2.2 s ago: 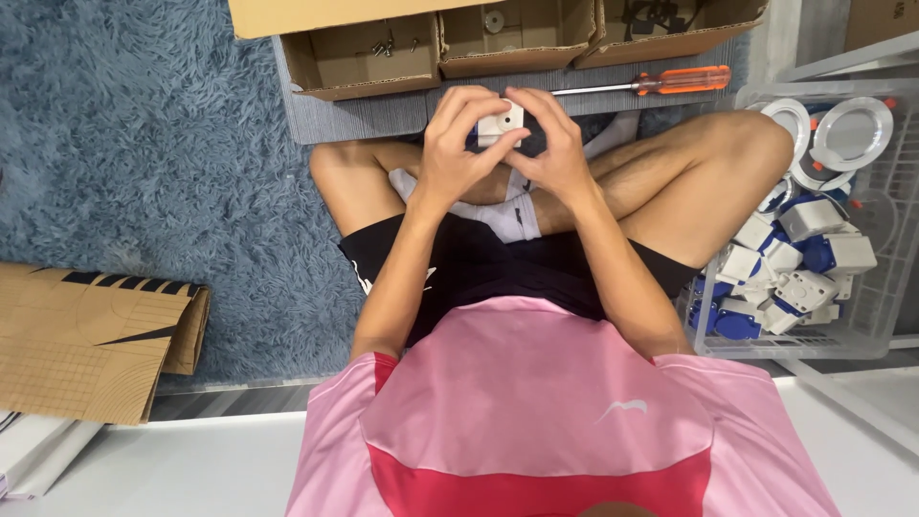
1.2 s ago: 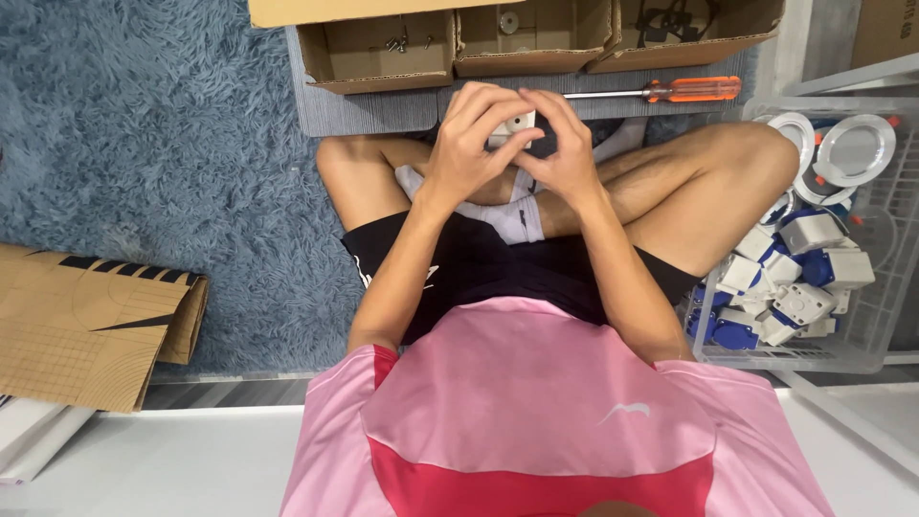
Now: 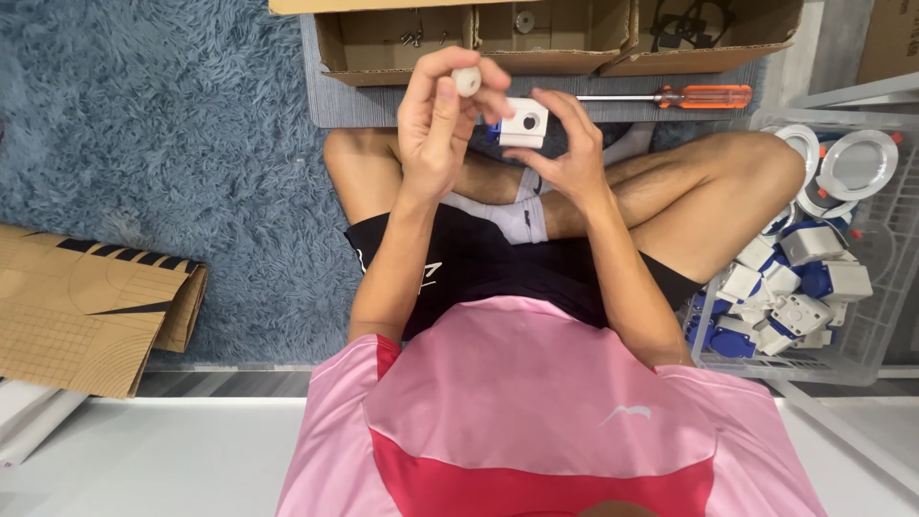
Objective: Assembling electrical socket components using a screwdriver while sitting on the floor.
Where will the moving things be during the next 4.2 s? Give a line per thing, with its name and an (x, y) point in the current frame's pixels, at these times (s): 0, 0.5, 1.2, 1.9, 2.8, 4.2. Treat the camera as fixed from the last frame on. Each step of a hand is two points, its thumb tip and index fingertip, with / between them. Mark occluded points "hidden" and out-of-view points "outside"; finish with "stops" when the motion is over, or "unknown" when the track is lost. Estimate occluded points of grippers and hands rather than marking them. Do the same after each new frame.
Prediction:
small round white plastic cap: (465, 80) (466, 84) (472, 93) (464, 85) (454, 98) (501, 74)
left hand: (447, 86)/(476, 66) (465, 99)/(476, 63) (482, 106)/(457, 88) (463, 95)/(478, 70) (438, 89)/(469, 87) (530, 81)/(502, 79)

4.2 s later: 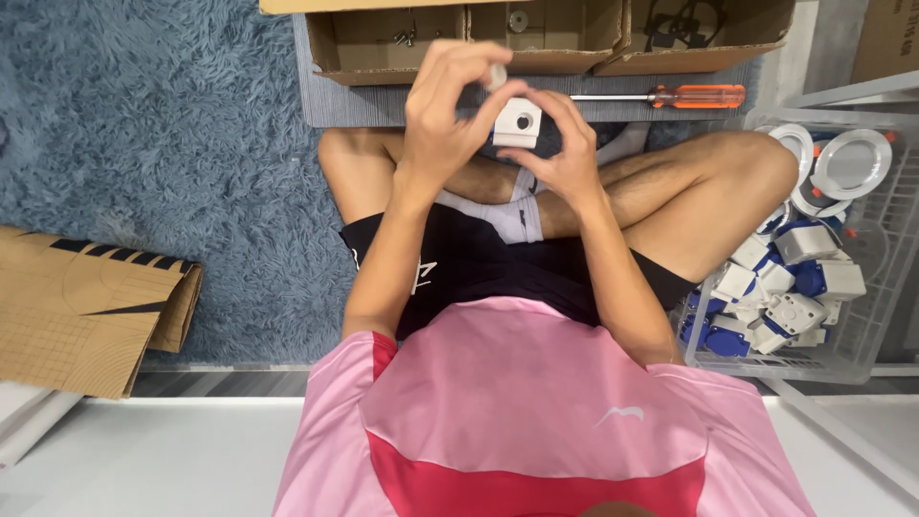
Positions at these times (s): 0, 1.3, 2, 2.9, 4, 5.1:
white and blue electrical socket: (515, 122) (506, 116) (504, 113) (505, 106) (508, 101) (501, 107)
orange-handled screwdriver: (665, 96) (659, 91) (691, 134) (620, 154) (615, 153) (649, 147)
left hand: (524, 81)/(495, 79) (501, 153)/(521, 89) (529, 136)/(503, 95) (537, 134)/(503, 87) (539, 131)/(505, 79) (528, 137)/(501, 88)
right hand: (498, 153)/(530, 92) (671, 113)/(696, 83) (725, 161)/(731, 145) (688, 147)/(699, 139) (677, 156)/(682, 143) (674, 145)/(660, 144)

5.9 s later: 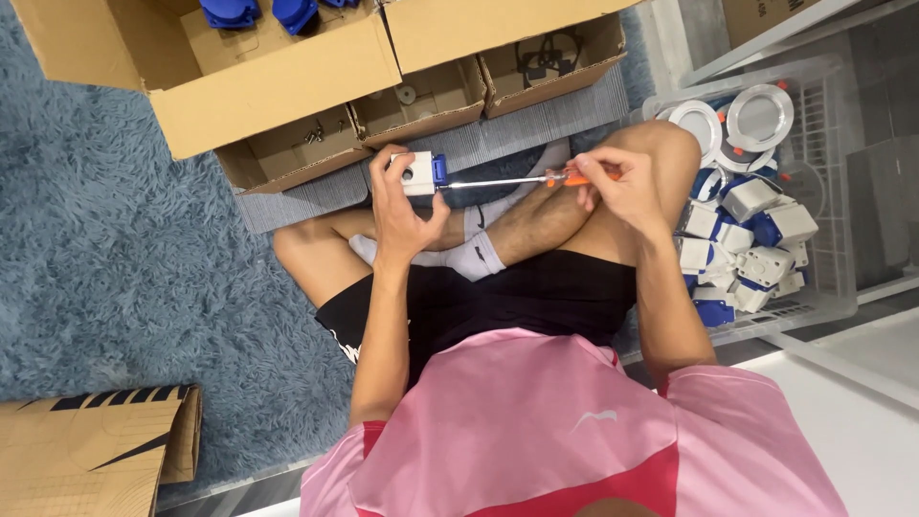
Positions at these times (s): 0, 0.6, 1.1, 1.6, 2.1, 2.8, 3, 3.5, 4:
orange-handled screwdriver: (546, 178) (544, 178) (549, 173) (551, 171) (553, 175) (555, 171) (554, 176) (559, 175) (568, 173)
right hand: (579, 156)/(569, 164) (572, 170)/(568, 158) (573, 180)/(581, 157) (580, 174)/(591, 153) (580, 176)/(590, 164) (578, 175)/(587, 162) (594, 147)/(580, 161) (588, 180)/(600, 173) (596, 149)/(599, 157)

